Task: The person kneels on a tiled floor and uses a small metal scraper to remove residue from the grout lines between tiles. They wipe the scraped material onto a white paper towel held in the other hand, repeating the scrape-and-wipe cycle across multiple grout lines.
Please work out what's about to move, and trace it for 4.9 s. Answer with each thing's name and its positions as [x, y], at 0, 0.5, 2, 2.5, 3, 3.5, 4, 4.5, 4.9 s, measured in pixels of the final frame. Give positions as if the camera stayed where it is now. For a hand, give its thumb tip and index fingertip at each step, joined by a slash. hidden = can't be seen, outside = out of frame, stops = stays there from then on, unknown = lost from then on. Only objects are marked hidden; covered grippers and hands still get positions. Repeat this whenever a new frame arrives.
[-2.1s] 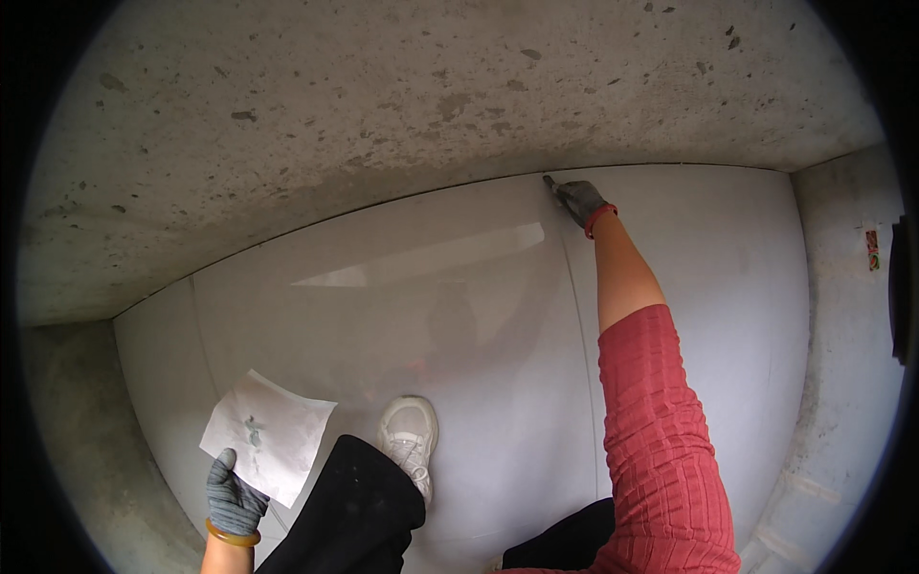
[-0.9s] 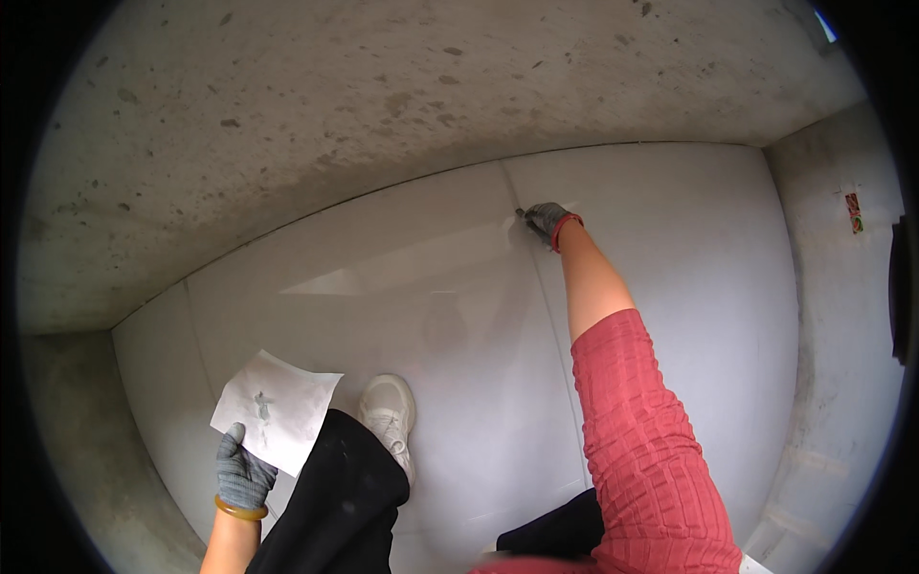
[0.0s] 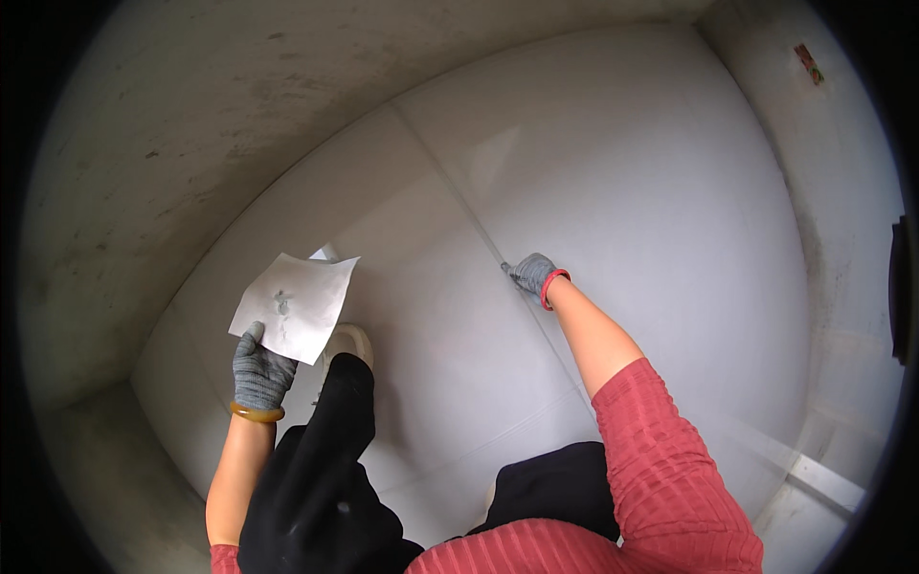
white paper sheet: [296, 306] [274, 325] [284, 323] [308, 326] [311, 303] [293, 299] [282, 283] [287, 276] [288, 274]
small metal scraper: [508, 268] [487, 301] [533, 342] [317, 357] [389, 359] [315, 366] [403, 404] [409, 398] [409, 399]
left hand: [258, 323]/[272, 303] [243, 340]/[257, 322] [250, 321]/[273, 306] [275, 343]/[303, 321] [270, 326]/[288, 299] [262, 318]/[291, 289] [246, 307]/[259, 282] [248, 298]/[261, 273] [247, 294]/[261, 268]
right hand: [501, 268]/[526, 287] [485, 298]/[506, 321] [532, 351]/[539, 362] [328, 372]/[345, 380] [397, 358]/[416, 367] [338, 399]/[345, 395] [404, 411]/[403, 422] [406, 403]/[402, 413] [405, 404]/[402, 412]

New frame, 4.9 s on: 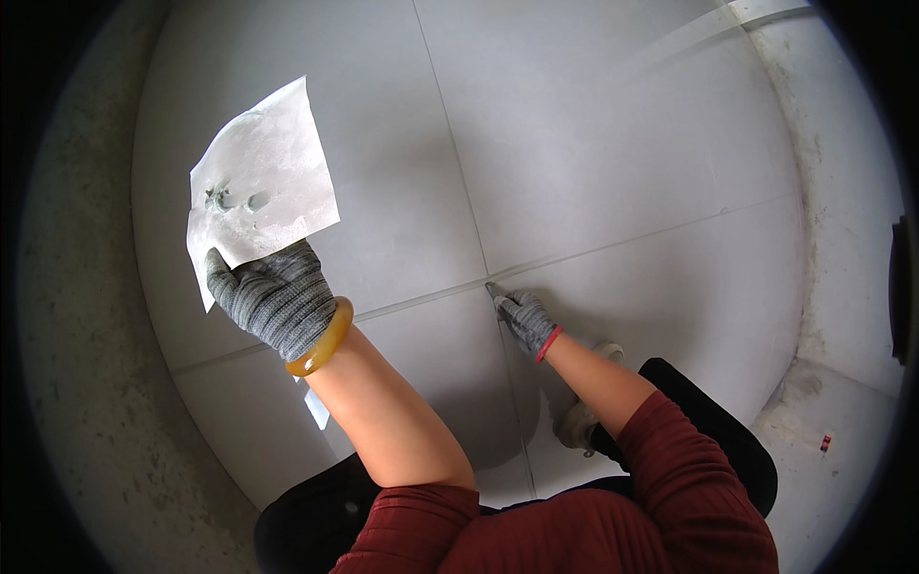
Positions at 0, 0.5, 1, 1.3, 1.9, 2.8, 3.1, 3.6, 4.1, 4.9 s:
white paper sheet: [261, 184] [261, 186] [270, 176] [310, 111] [408, 48] [392, 223] [390, 253] [355, 279] [258, 290] [248, 356]
small metal scraper: [494, 291] [496, 294] [498, 306] [503, 298] [533, 312] [447, 287] [399, 299] [443, 306] [405, 270] [487, 252]
left hand: [215, 245]/[222, 209] [213, 250]/[223, 213] [220, 236]/[229, 200] [257, 155]/[265, 130] [369, 56]/[369, 49] [330, 235]/[358, 199] [341, 289]/[371, 248] [301, 307]/[327, 267] [236, 369]/[229, 323] [240, 423]/[230, 395]
right hand: [494, 300]/[496, 311] [495, 295]/[496, 305] [496, 311]/[502, 321] [504, 303]/[505, 316] [534, 314]/[536, 329] [458, 317]/[482, 331] [423, 324]/[443, 326] [459, 319]/[486, 319] [441, 267]/[453, 253] [499, 251]/[519, 246]

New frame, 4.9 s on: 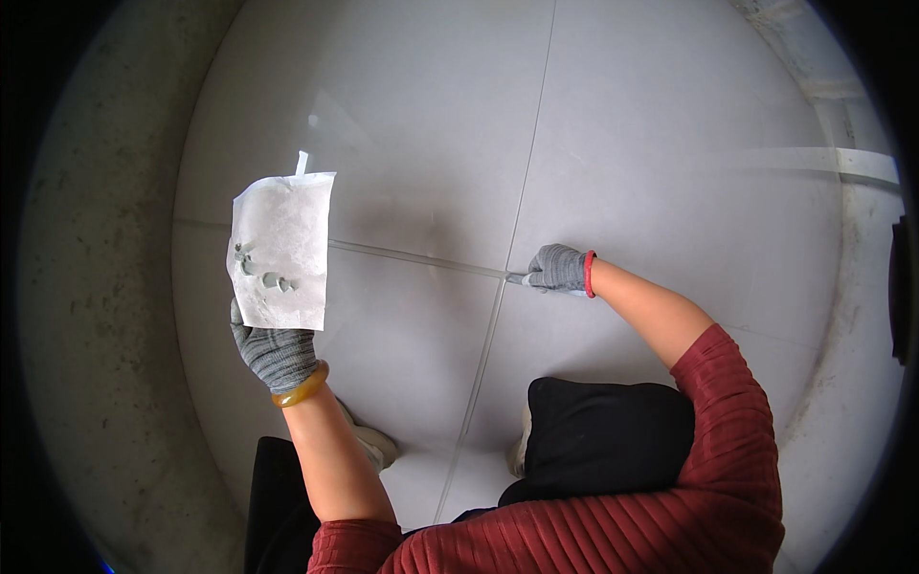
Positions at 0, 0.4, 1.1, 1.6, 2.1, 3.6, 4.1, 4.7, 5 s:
white paper sheet: [281, 251] [288, 253] [285, 252] [286, 250] [275, 255] [285, 270] [291, 259] [293, 259] [258, 269]
small metal scraper: [517, 278] [517, 280] [516, 283] [522, 283] [525, 284] [645, 152] [317, 256] [361, 272] [342, 267]
left hand: [244, 299]/[248, 273] [254, 293]/[255, 273] [251, 297]/[252, 271] [250, 298]/[250, 274] [245, 299]/[240, 276] [249, 317]/[258, 276] [260, 316]/[276, 260] [262, 313]/[271, 261] [251, 320]/[257, 269]
right hand: [527, 283]/[545, 289] [528, 285]/[546, 290] [522, 285]/[544, 294] [524, 287]/[550, 293] [523, 287]/[553, 290] [650, 162]/[655, 165] [332, 259]/[358, 265] [375, 272]/[402, 276] [373, 283]/[389, 273]

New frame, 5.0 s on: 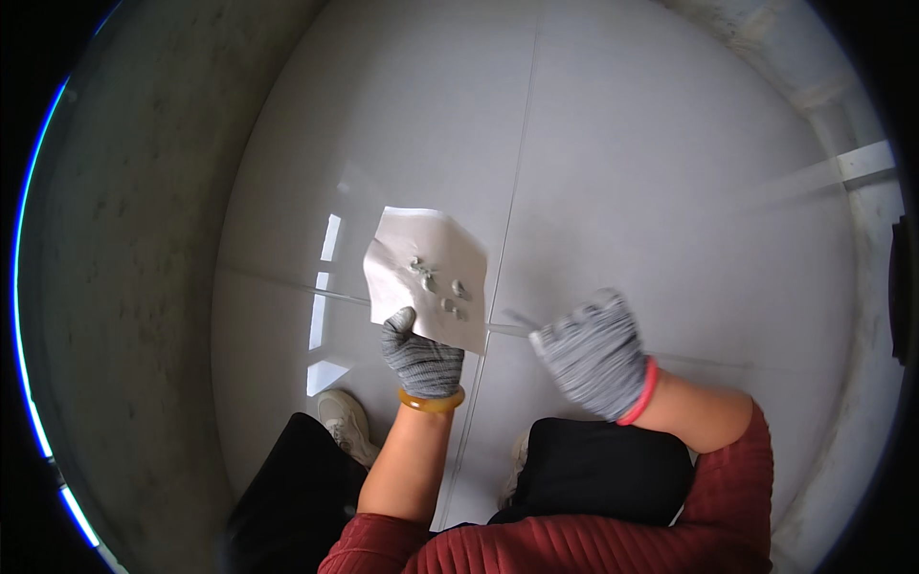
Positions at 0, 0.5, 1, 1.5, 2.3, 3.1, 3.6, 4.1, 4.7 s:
white paper sheet: [429, 276] [389, 258] [358, 290] [335, 316] [304, 281] [313, 286] [312, 285] [312, 288] [387, 326]
small metal scraper: [521, 321] [477, 362] [526, 403] [534, 405] [523, 379] [524, 378] [544, 381] [623, 391] [535, 349]
left hand: [401, 314]/[421, 273] [369, 281]/[384, 247] [442, 204]/[462, 176] [298, 347]/[302, 320] [262, 314]/[254, 290] [284, 319]/[266, 290] [276, 315]/[264, 290] [267, 302]/[278, 287] [338, 325]/[369, 310]
right hand: [544, 347]/[556, 345] [515, 377]/[515, 365] [531, 407]/[529, 411] [538, 412]/[540, 411] [529, 384]/[534, 387] [527, 383]/[532, 387] [545, 381]/[557, 396] [624, 400]/[629, 400] [546, 366]/[550, 369]

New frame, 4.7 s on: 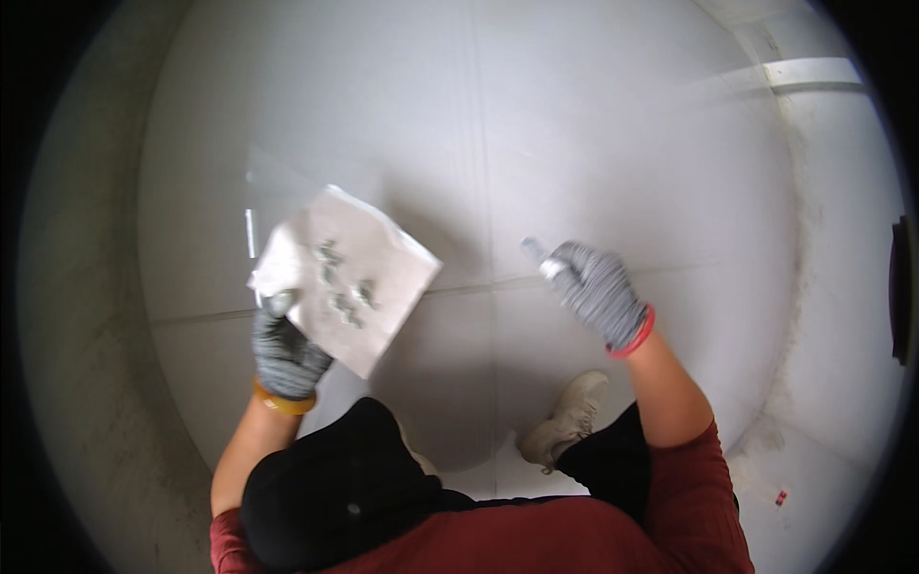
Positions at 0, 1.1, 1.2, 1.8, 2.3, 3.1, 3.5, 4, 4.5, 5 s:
white paper sheet: [347, 277] [287, 291] [282, 294] [274, 304] [276, 303] [281, 295] [274, 257] [294, 240] [300, 268] [284, 286]
small metal scraper: [536, 251] [507, 276] [505, 274] [496, 279] [497, 279] [494, 257] [496, 274] [491, 266] [487, 212] hidden
left hand: [285, 298]/[316, 265] [232, 322]/[260, 281] [232, 324]/[258, 286] [223, 333]/[246, 291] [224, 332]/[247, 295] [232, 326]/[253, 285] [256, 291]/[265, 265] [285, 267]/[284, 255] [288, 299]/[292, 286] [272, 300]/[275, 281]
right hand: [556, 267]/[558, 271] [517, 268]/[524, 265] [517, 268]/[523, 264] [522, 268]/[519, 266] [521, 270]/[516, 267] [515, 249]/[514, 245] [517, 267]/[518, 265] [503, 263]/[510, 258] [505, 205]/[503, 202] [505, 146]/[499, 144]

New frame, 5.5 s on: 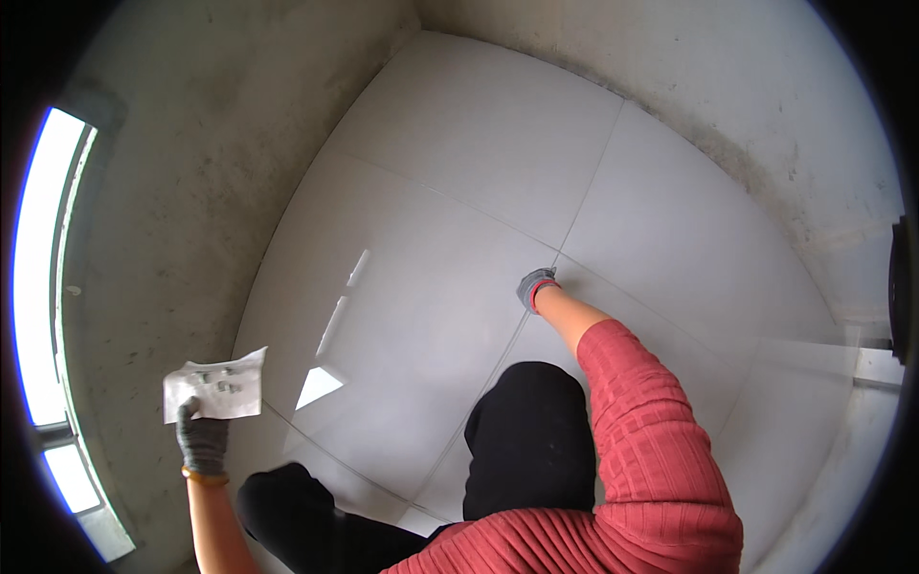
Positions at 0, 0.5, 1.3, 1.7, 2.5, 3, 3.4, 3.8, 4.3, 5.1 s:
white paper sheet: [217, 389] [226, 366] [244, 331] [269, 332] [299, 453] [301, 428] [288, 422] [286, 410] [290, 400] [292, 402]
small metal scraper: hidden hidden [524, 295] [526, 231] [567, 265] [565, 239] [535, 252] [528, 301] [524, 410] [526, 474]
left hand: [191, 399]/[204, 374] [194, 382]/[209, 343] [217, 342]/[241, 317] [270, 359]/[286, 353] [301, 489]/[325, 483] [299, 463]/[322, 460] [284, 455]/[310, 453] [283, 445]/[307, 443] [285, 433]/[307, 425] [291, 431]/[313, 429]
right hand: [533, 298]/[531, 296] [560, 313]/[555, 308] [536, 305]/[543, 308] [532, 243]/[529, 250] [564, 275]/[565, 286] [562, 244]/[562, 255] [532, 253]/[533, 264] [528, 305]/[529, 321] [525, 426]/[525, 436] [520, 481]/[523, 488]

